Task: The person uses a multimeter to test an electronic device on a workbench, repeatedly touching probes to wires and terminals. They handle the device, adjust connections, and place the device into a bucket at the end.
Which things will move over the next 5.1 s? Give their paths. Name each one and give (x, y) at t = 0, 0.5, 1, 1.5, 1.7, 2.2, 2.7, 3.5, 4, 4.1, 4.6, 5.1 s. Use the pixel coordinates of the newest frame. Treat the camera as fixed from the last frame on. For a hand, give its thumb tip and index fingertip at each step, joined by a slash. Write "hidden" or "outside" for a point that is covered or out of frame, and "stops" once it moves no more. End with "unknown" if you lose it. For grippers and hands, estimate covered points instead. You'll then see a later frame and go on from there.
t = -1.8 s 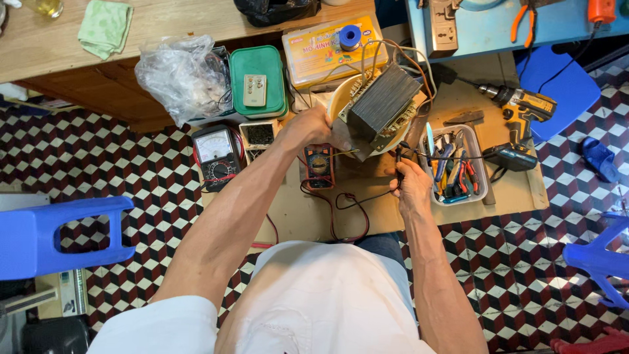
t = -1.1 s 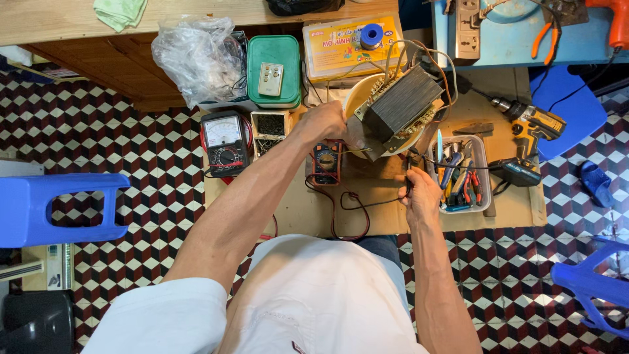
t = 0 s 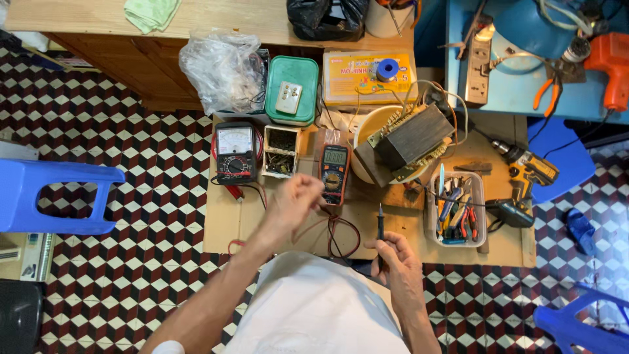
red and black multimeter probes: (380, 230) (392, 247) (420, 256) (416, 250) (416, 248) (413, 244) (396, 221) (389, 206) stops
yellow transformer wire: (358, 103) (358, 103) (358, 103) (358, 103) (341, 122) (332, 118) (331, 162) (338, 170) (334, 169) (333, 169) (338, 165) (340, 164)
left hand: (320, 183)/(321, 186) (335, 186)/(332, 185) (339, 136)/(339, 137) (340, 141)/(347, 141) (341, 131)/(343, 141) (336, 136)/(337, 141) (340, 181)/(337, 184) (342, 177)/(337, 179) (341, 177)/(337, 179) (341, 177)/(337, 179) (358, 179)/(358, 179) (361, 174)/(358, 174)
right hand: (381, 242)/(377, 236) (383, 249)/(384, 247) (409, 261)/(409, 262) (406, 255)/(406, 257) (406, 252)/(404, 255) (403, 245)/(400, 248) (392, 226)/(385, 224) (385, 214)/(378, 213) (380, 214)/(374, 216) stops

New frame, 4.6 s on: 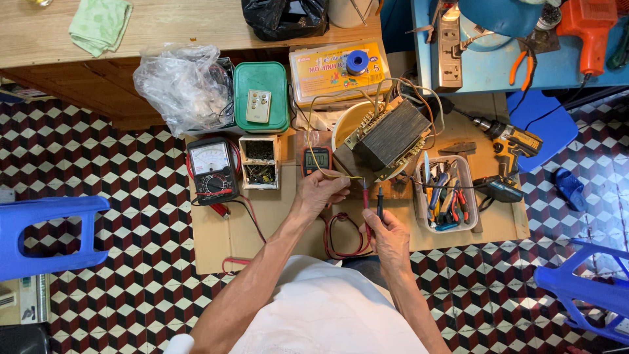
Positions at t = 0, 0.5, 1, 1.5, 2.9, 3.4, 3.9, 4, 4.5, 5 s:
left hand: (343, 179)/(343, 178) (346, 173)/(343, 173) (345, 174)/(343, 173) (358, 199)/(357, 201) (354, 183)/(352, 179) (354, 182)/(351, 178) (353, 184)/(350, 174) (351, 185)/(348, 173) (343, 178)/(342, 185) (342, 172)/(342, 177)

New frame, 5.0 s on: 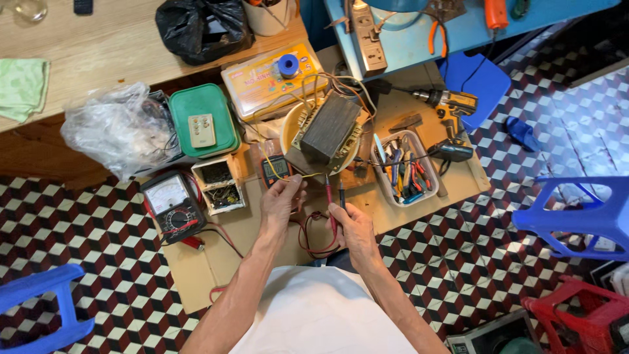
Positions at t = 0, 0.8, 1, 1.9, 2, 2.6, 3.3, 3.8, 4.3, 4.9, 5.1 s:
red and black multimeter probes: (336, 199) (355, 198) (355, 198) (355, 198) (355, 198) (355, 198) (355, 198) (344, 211) (411, 189) (374, 165) (390, 168)
yellow transformer wire: (282, 178) (268, 174) (265, 174) (286, 192) (288, 193) (291, 199) (284, 202) (274, 201) (282, 201) (270, 113) (270, 113)
black cord with alligator clips: (364, 162) (364, 162) (364, 162) (364, 162) (364, 162) (364, 162) (364, 162) (364, 162) (364, 162) (364, 162) (370, 179)
left hand: (296, 178)/(299, 183) (282, 173)/(289, 175) (280, 172)/(287, 171) (301, 184)/(304, 183) (303, 184)/(305, 183) (307, 189)/(310, 188) (299, 195)/(303, 194) (290, 196)/(295, 198) (295, 196)/(302, 198) (348, 218)/(349, 216) (366, 199)/(356, 198)
right hand: (336, 207)/(333, 216) (385, 182)/(383, 179) (429, 117)/(420, 123) (387, 43)/(380, 36) (385, 44)/(379, 38) (386, 31)/(382, 21) (424, 148)/(425, 160) (341, 225)/(347, 218) (400, 204)/(396, 203) (365, 179)/(363, 173) (378, 182)/(378, 182)

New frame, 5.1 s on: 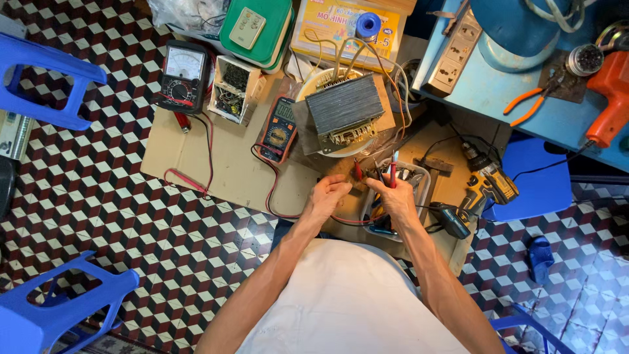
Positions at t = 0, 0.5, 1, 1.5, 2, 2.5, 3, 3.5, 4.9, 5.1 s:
red and black multimeter probes: (387, 177) (406, 196) (404, 204) (407, 210) (418, 213) (432, 209) (409, 185) (384, 176) hidden (410, 164)
yellow transformer wire: (319, 41) (319, 41) (319, 41) (319, 41) (319, 41) (319, 41) (319, 41) (323, 43) outside outside
white transformer wire: (405, 84) (405, 84) (405, 84) (405, 84) (405, 84) (405, 84) (405, 84) (405, 84) (407, 49) (427, 53)
black cord with alligator clips: (360, 171) (370, 184) (370, 192) (367, 197) (364, 208) (413, 188) hidden hidden hidden hidden
left hand: (346, 186)/(343, 181) (373, 188)/(373, 194) (374, 196)/(371, 201) (373, 200)/(369, 208) (377, 212)/(367, 212) (420, 197)/(412, 189) (266, 127)/(278, 155) (304, 11)/(314, 37) outside outside
right hand: (370, 182)/(372, 183) (382, 196)/(380, 198) (382, 204)/(381, 207) (387, 210)/(384, 208) (398, 211)/(396, 211) (412, 204)/(414, 202) (408, 193)/(417, 183) (382, 201)/(393, 196) (417, 28)/(411, 26) (459, 63)/(450, 54)

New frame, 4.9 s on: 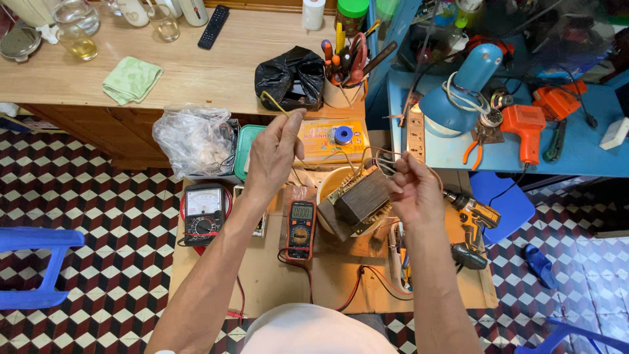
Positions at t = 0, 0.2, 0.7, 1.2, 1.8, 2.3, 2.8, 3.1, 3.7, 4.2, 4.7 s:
red and black multimeter probes: hidden (416, 236) (416, 236) (416, 236) (416, 236) (416, 236) (415, 239) (365, 289) (313, 255) (310, 247) (312, 249)
yellow transformer wire: (283, 112) (290, 106) (412, 193) (415, 233) (349, 214) (318, 183) (285, 219) (269, 232) (275, 232) (279, 224) (277, 223)
white transformer wire: (385, 162) (401, 161) (407, 206) (374, 201) (356, 201) (314, 180) (261, 184) (246, 194) (268, 193) (293, 186) (276, 183)
left hand: (298, 116)/(303, 113) (301, 118)/(300, 103) (384, 209)/(400, 190) (380, 239)/(404, 224) (401, 228)/(406, 233) (331, 192)/(344, 190) (277, 190)/(290, 193) (253, 196)/(267, 200) (251, 196)/(268, 202) (250, 191)/(269, 198) (242, 187)/(262, 194)
right hand: (411, 156)/(405, 155) (449, 170)/(440, 166) (458, 231)/(442, 227) (454, 236)/(427, 230) (368, 257)/(371, 254) (415, 258)/(420, 250) (423, 244)/(428, 240) (365, 285)/(360, 282) (301, 251)/(302, 261) (300, 251)/(303, 235) (299, 250)/(301, 255)

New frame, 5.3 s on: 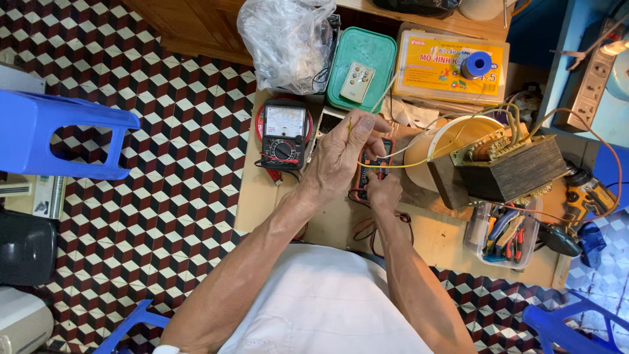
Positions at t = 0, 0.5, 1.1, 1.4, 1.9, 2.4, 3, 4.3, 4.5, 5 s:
red and black multimeter probes: (381, 174) (390, 179) (390, 179) (390, 180) (390, 180) (388, 183) (389, 183) (495, 245) (516, 248) (551, 267)
yellow transformer wire: (391, 166) (386, 163) (389, 161) (392, 163) (393, 168) (397, 172) (400, 171) (445, 194) (449, 202) (463, 218)
white transformer wire: (383, 96) (379, 94) (382, 95) (381, 99) (383, 101) (382, 104) (386, 105) (440, 161) (474, 153) (482, 160)
left hand: (367, 121)/(385, 130) (361, 117)/(379, 127) (362, 117)/(381, 126) (366, 118)/(382, 127) (366, 124)/(384, 132) (369, 126)/(383, 134) (372, 125)/(387, 133) (420, 192)/(425, 199) (442, 226)/(438, 227) (475, 265)/(472, 251)
right hand: (370, 172)/(377, 182) (382, 178)/(382, 184) (386, 184)/(393, 173) (391, 188)/(386, 174) (389, 184)/(387, 171) (389, 187)/(383, 170) (388, 189)/(382, 169) (453, 221)/(444, 214) (469, 225)/(456, 208) (486, 231)/(476, 223)

